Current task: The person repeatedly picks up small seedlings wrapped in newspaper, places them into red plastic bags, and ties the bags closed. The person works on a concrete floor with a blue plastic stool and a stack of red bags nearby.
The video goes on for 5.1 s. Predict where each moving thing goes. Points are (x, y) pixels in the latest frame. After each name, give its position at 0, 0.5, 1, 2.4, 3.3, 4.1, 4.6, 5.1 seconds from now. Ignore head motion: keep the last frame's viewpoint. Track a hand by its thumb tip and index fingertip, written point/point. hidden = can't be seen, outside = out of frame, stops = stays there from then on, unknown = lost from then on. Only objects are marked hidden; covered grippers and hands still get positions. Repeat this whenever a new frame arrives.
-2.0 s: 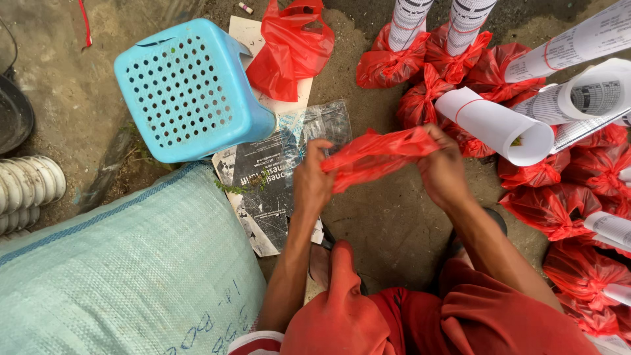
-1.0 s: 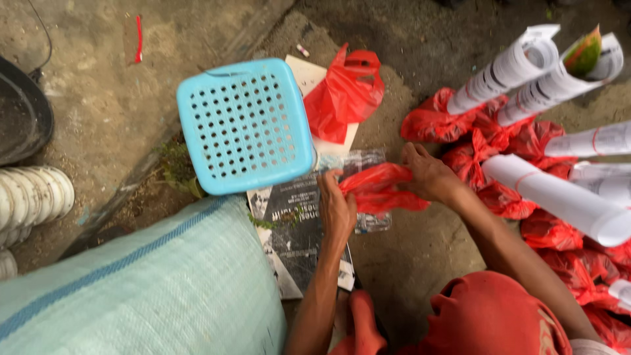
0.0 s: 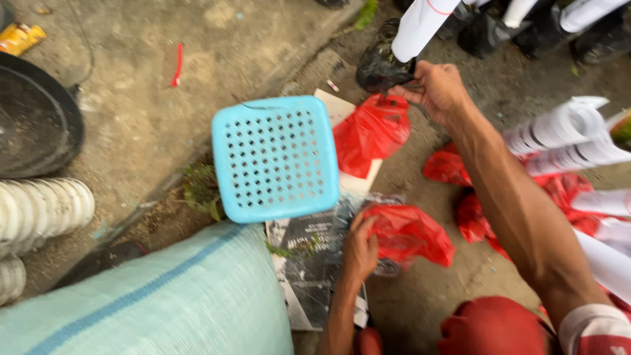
red plastic bag: (406, 235) (412, 253) (411, 208) (423, 232) (408, 236) (406, 239) (399, 234) (396, 234)
paper-wrapped seedling in black pot: (406, 41) (477, 199) (385, 227) (401, 247) (413, 180) (427, 198) (427, 202) (428, 217)
left hand: (370, 233)/(377, 215) (376, 238)/(385, 214) (379, 228)/(381, 198) (409, 273)/(409, 259) (448, 272)/(457, 259) (432, 292)/(444, 240) (420, 261)/(420, 254) (415, 265)/(405, 253)
right hand: (418, 72)/(404, 76) (453, 230)/(438, 224) (418, 228)/(412, 232) (440, 266)/(433, 259) (425, 282)/(417, 270) (431, 283)/(432, 279) (435, 253)/(434, 250) (419, 269)/(417, 255)

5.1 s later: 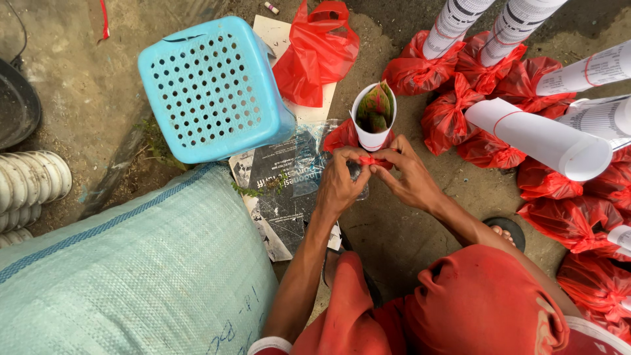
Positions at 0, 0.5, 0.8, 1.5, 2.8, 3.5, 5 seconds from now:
red plastic bag: (347, 141) (352, 141) (349, 137) (361, 147) (349, 139) (352, 135) (400, 111)
paper-wrapped seedling in black pot: (374, 116) (367, 111) (384, 101) (375, 127) (387, 122) (392, 149) (441, 63)
left hand: (370, 166)/(356, 155) (367, 161)/(357, 150) (370, 165)/(364, 160) (365, 161)/(362, 162) (376, 165)/(364, 158) (376, 169)/(368, 163) (382, 116)/(376, 73)
right hand: (375, 171)/(372, 158) (380, 164)/(372, 167) (379, 167)/(375, 171) (400, 133)/(403, 133) (386, 172)/(385, 165) (393, 164)/(384, 147) (414, 166)/(420, 154)

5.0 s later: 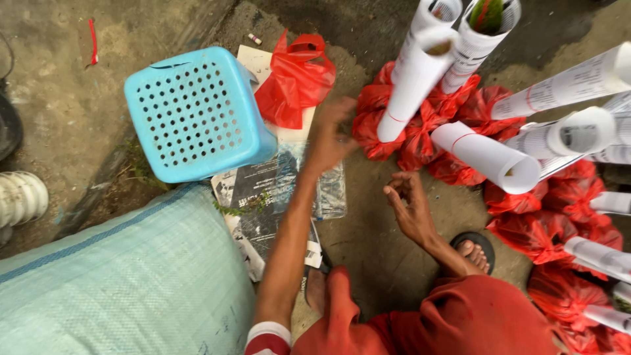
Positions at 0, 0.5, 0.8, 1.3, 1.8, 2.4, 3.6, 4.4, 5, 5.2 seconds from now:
red plastic bag: (294, 81) (329, 120) (328, 181) (312, 171) (313, 177) (321, 178) (404, 259) (452, 216) (476, 219) (463, 224)
paper-wrapped seedling in black pot: hidden hidden hidden hidden outside outside (397, 127) (527, 282) (586, 307) (577, 287)
left hand: (358, 141)/(351, 101) (324, 163)/(320, 170) (325, 207)/(300, 186) (281, 174)/(275, 164) (299, 189)/(293, 174) (307, 180)/(307, 170) (411, 227)/(417, 233) (446, 221)/(448, 193) (478, 210)/(476, 203) (468, 220)/(469, 201)
right hand: (388, 188)/(394, 177) (361, 173)/(356, 166) (341, 163)/(349, 168) (345, 181)/(348, 171) (316, 169)/(323, 115) outside (382, 247)/(401, 250) (465, 254)/(471, 257) (480, 284)/(492, 288) (483, 261)/(494, 277)

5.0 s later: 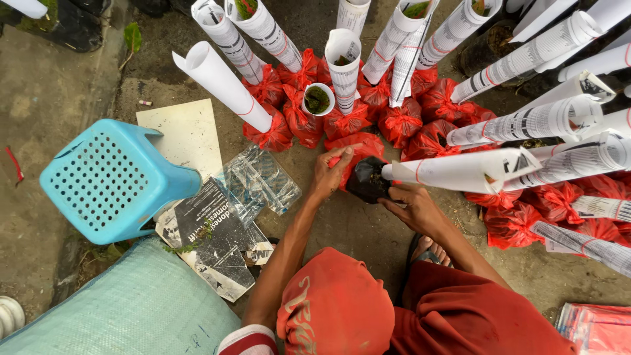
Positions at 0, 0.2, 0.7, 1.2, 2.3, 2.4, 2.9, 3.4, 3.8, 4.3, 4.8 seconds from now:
red plastic bag: (353, 156) (352, 165) (356, 161) (359, 159) (344, 166) (349, 168) (360, 171) (365, 163) (364, 157) (366, 149) (367, 149)
paper-wrapped seedling in black pot: (434, 173) (428, 161) (329, 173) (327, 164) (387, 184) (381, 194) (370, 218) (386, 182) (398, 188) (382, 204) (383, 202)
left hand: (350, 148)/(357, 144) (353, 160)/(356, 145) (338, 168)/(337, 148) (339, 177)/(332, 169) (348, 201)/(332, 143) (347, 206)/(332, 147) (356, 211)/(347, 155) (357, 187)/(343, 140) (349, 156)/(350, 140) (371, 153)/(365, 132) (366, 155)/(364, 119)
right hand: (382, 203)/(394, 200) (379, 184)/(395, 192) (356, 195)/(357, 191) (376, 170)/(382, 165) (359, 177)/(362, 173) (363, 181)/(367, 180) (372, 177)/(383, 188) (406, 189)/(415, 173) (401, 175)/(412, 177) (383, 168)/(388, 146) (385, 158)/(377, 150)

